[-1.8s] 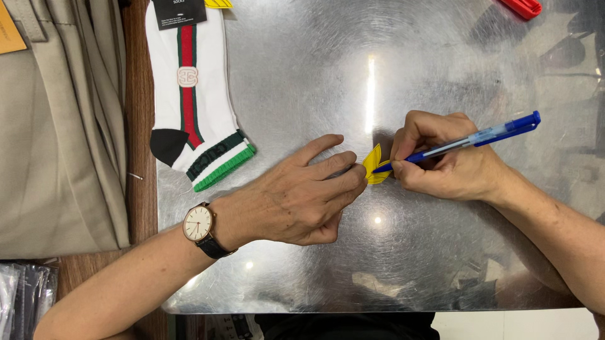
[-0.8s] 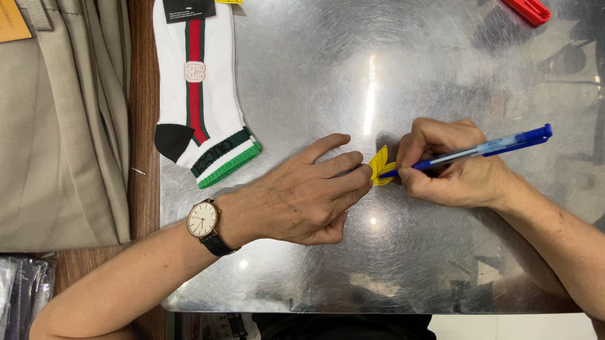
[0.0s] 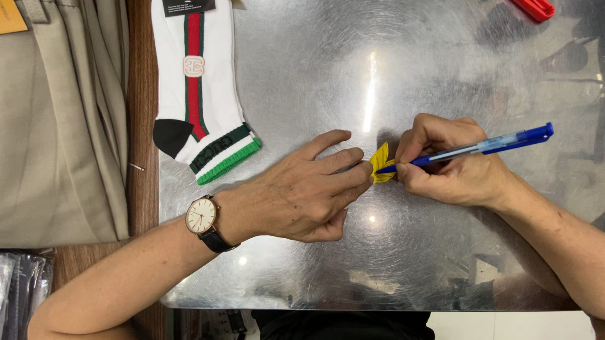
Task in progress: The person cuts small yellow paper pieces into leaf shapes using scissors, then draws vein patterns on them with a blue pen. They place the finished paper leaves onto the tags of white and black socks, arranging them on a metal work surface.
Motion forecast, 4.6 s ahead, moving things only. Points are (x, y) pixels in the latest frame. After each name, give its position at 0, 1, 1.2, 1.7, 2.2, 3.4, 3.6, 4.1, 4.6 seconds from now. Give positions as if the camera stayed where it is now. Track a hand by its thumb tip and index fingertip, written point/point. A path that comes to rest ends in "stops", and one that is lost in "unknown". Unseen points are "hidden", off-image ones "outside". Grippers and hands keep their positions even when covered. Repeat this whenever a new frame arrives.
blue ballpoint pen: (465, 151) (482, 140) (477, 150) (462, 166) (462, 170) (463, 168) (463, 169) (460, 176) (457, 170)
yellow paper leaf: (381, 165) (382, 165) (369, 161) stops
right hand: (400, 171)/(414, 165) (411, 163)/(421, 158) (408, 165)/(416, 157) (400, 180)/(411, 176) (397, 181)/(410, 176) (396, 167)/(409, 162) (396, 170)/(408, 165) (398, 183)/(409, 180) (394, 180)/(405, 176)

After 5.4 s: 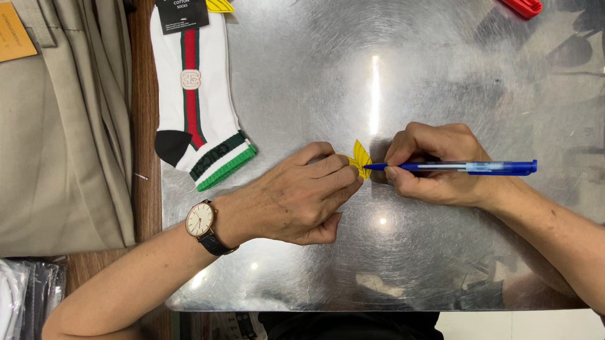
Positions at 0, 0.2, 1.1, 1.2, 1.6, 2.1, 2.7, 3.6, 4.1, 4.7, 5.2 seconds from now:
right hand: (386, 174)/(398, 169) (389, 167)/(400, 161) (392, 161)/(404, 156) (390, 163)/(402, 157) (390, 167)/(401, 162) (389, 170)/(400, 164) (392, 160)/(402, 157) (394, 179)/(406, 175) (387, 175)/(398, 171) (388, 173)/(398, 168) (388, 166)/(397, 161)

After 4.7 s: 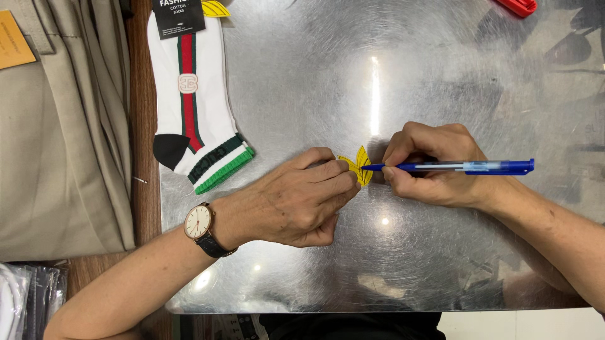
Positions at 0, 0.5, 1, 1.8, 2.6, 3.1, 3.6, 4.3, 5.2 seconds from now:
blue ballpoint pen: (448, 167) (449, 165) (450, 162) (458, 146) (447, 159) (445, 164) (445, 166) (439, 173) (441, 170)
yellow paper leaf: (359, 168) (359, 168) (359, 168) (364, 178) (365, 182) stops
left hand: (329, 210)/(347, 193) (329, 210)/(347, 194) (330, 211)/(347, 195) (325, 222)/(346, 203) (329, 224)/(353, 195) (330, 225)/(349, 199) (329, 225)/(338, 204) (330, 225)/(345, 199) (330, 224)/(340, 202)
right hand: (387, 174)/(396, 168) (386, 167)/(396, 161) (387, 161)/(400, 154) (397, 160)/(406, 152) (388, 177)/(398, 172) (387, 182)/(395, 177) (389, 184)/(397, 178) (385, 191)/(391, 187) (383, 185)/(392, 178)

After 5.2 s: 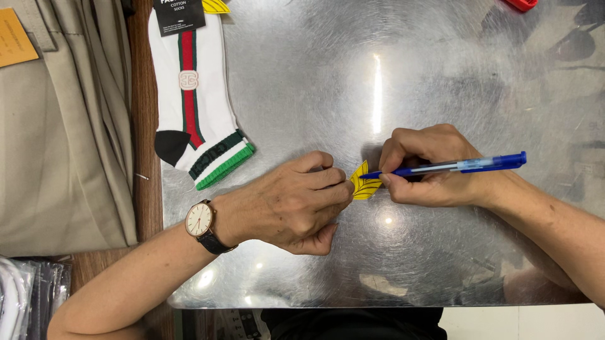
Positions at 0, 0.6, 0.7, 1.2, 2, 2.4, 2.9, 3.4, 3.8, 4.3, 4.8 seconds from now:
blue ballpoint pen: (443, 168) (440, 172) (437, 174) (440, 176) (444, 177) (437, 182) (439, 174) (439, 166) (441, 163) (440, 159) (442, 157)
yellow paper leaf: (364, 183) (363, 181) (363, 181) (362, 181) (355, 176) (356, 176) (356, 177) (356, 166) stops
left hand: (332, 223)/(341, 201) (331, 221)/(349, 196) (331, 222)/(349, 196) (330, 222)/(347, 199) (327, 217)/(350, 195) (326, 216)/(348, 194) (325, 217)/(349, 192) (323, 220)/(355, 184) stops
right hand: (385, 184)/(394, 177) (380, 182)/(390, 177) (379, 183)/(389, 176) (381, 189)/(389, 183) (384, 192)/(393, 188) (381, 196)/(390, 190) (378, 179)/(388, 173) (378, 171)/(389, 165) (378, 169)/(388, 161) (378, 158)/(388, 152) (382, 153)/(391, 146)

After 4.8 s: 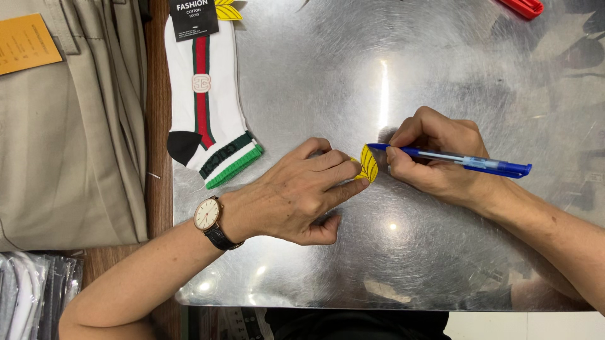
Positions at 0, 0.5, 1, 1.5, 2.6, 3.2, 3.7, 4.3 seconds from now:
blue ballpoint pen: (450, 159) (457, 162) (462, 166) (461, 173) (463, 161) (466, 164) (462, 174) (460, 166)
yellow paper leaf: (366, 166) (365, 166) (365, 167) (364, 167) (364, 168) (365, 168) (366, 169) (374, 176)
right hand: (390, 153)/(399, 147) (392, 161)/(405, 156) (395, 168)/(410, 166) (396, 181)/(410, 179) (400, 163)/(411, 163) (397, 166)/(412, 166) (397, 185)/(409, 181) (396, 174)/(408, 172)

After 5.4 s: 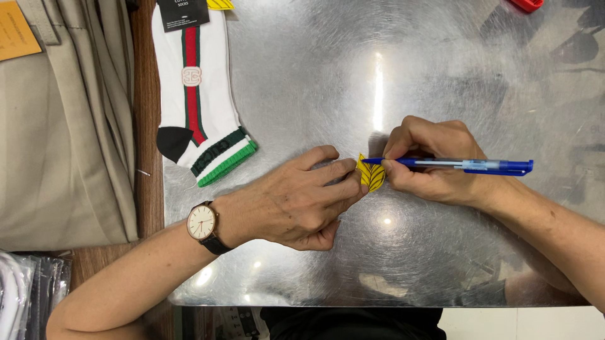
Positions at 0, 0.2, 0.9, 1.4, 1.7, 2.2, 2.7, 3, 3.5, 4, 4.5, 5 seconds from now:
blue ballpoint pen: (448, 164) (452, 160) (447, 170) (447, 172) (449, 171) (449, 167) (448, 171) (446, 170) (448, 61) (429, 45) stops
yellow paper leaf: (372, 175) (372, 173) (370, 176) (371, 175) (372, 174) (372, 173) (371, 176) (370, 175) (368, 171) (387, 207) (406, 185) (413, 192)
left hand: (333, 219)/(353, 193) (334, 219)/(353, 193) (331, 218)/(361, 189) (329, 220)/(359, 185) (330, 217)/(352, 182) (325, 216)/(351, 182) (324, 218)/(347, 188) (325, 217)/(346, 187) (325, 199)/(345, 176) (315, 108)/(316, 102) outside unknown
right hand: (386, 165)/(397, 160) (387, 163)/(397, 158) (386, 179)/(394, 173) (388, 185)/(396, 178) (391, 186)/(399, 181) (391, 184)/(399, 180) (386, 184)/(396, 177) (386, 173)/(396, 166) (457, 69)/(436, 45) (391, 247)/(385, 218) (397, 205)/(408, 188) (408, 211)/(415, 194)

